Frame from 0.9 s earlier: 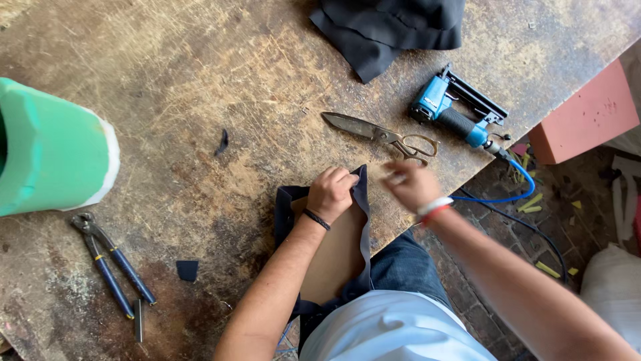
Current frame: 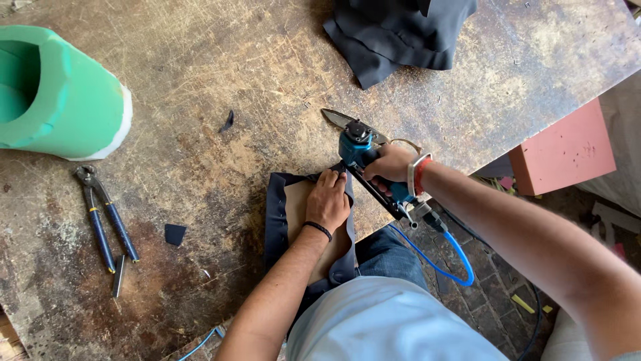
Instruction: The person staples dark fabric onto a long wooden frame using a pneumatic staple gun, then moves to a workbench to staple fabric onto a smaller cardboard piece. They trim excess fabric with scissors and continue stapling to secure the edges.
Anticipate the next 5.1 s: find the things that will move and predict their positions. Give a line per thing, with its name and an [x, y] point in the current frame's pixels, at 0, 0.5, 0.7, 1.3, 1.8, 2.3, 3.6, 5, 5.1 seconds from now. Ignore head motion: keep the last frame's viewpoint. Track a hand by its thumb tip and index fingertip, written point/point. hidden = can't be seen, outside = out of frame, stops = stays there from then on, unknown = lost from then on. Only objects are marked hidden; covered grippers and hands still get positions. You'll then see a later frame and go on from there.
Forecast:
blue pneumatic staple gun: [379, 170] [364, 172] [365, 168] [449, 127] [426, 125] [423, 132] [423, 132] [321, 180] [320, 182]
cardboard panel covered in dark fabric: [311, 231] [310, 231] [311, 230] [306, 225] [279, 210] [263, 111] [262, 132] [275, 121] [275, 120]
left hand: [344, 189]/[342, 171] [344, 184]/[343, 170] [341, 180]/[342, 172] [308, 185]/[314, 173] [250, 190]/[250, 194] [268, 162]/[233, 132] [251, 178]/[228, 142] [277, 174]/[243, 137] [277, 176]/[243, 138]
right hand: [365, 177]/[371, 179] [358, 179]/[365, 181] [357, 177]/[365, 180] [428, 130]/[436, 130] [407, 135]/[421, 110] [274, 156]/[269, 143] [261, 181]/[261, 184] [325, 193]/[323, 172] [326, 197]/[325, 177]

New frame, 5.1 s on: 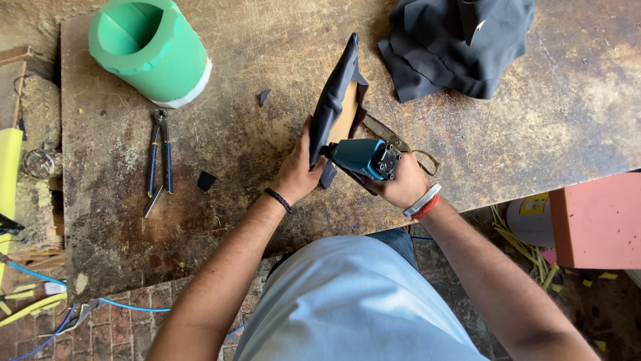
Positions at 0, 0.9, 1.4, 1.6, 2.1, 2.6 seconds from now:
blue pneumatic staple gun: [365, 162] [400, 176] [385, 179] [379, 185] [390, 180] [390, 180]
cardboard panel covered in dark fabric: [338, 108] [338, 116] [335, 120] [336, 120] [356, 121] [341, 116]
left hand: [325, 161]/[307, 115] [326, 166]/[306, 123] [322, 169]/[303, 129] [326, 169]/[306, 129] [342, 91]/[364, 74] [347, 110]/[336, 69]
right hand: [365, 184]/[368, 167] [404, 173]/[382, 170] [372, 191]/[383, 183] [365, 203]/[374, 173] [370, 99]/[364, 110] [363, 104]/[346, 107]

